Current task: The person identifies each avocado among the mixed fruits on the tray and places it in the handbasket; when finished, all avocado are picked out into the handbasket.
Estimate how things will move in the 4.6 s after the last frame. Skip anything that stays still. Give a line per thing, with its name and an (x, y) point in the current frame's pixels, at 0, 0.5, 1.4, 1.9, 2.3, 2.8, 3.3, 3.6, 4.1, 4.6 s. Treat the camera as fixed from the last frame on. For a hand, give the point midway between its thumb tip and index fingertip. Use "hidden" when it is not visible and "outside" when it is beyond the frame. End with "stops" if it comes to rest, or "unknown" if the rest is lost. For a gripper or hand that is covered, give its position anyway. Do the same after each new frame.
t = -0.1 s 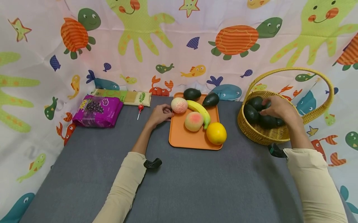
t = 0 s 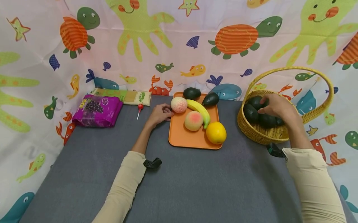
dark green elongated avocado: (210, 100) (210, 100) (210, 100) (210, 100) (209, 101) (211, 97) (218, 94) (238, 95) (261, 113) (258, 126)
right hand: (260, 109) (238, 100) (214, 94) (209, 98) (208, 102) (210, 98) (218, 96) (236, 98) (260, 113) (256, 123)

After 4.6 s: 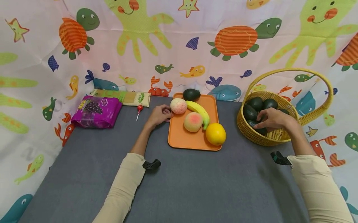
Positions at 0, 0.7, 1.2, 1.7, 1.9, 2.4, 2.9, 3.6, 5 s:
right hand: (256, 124) (257, 120) (255, 112) (234, 99) (224, 94) (205, 88) (199, 87) (192, 94) unknown

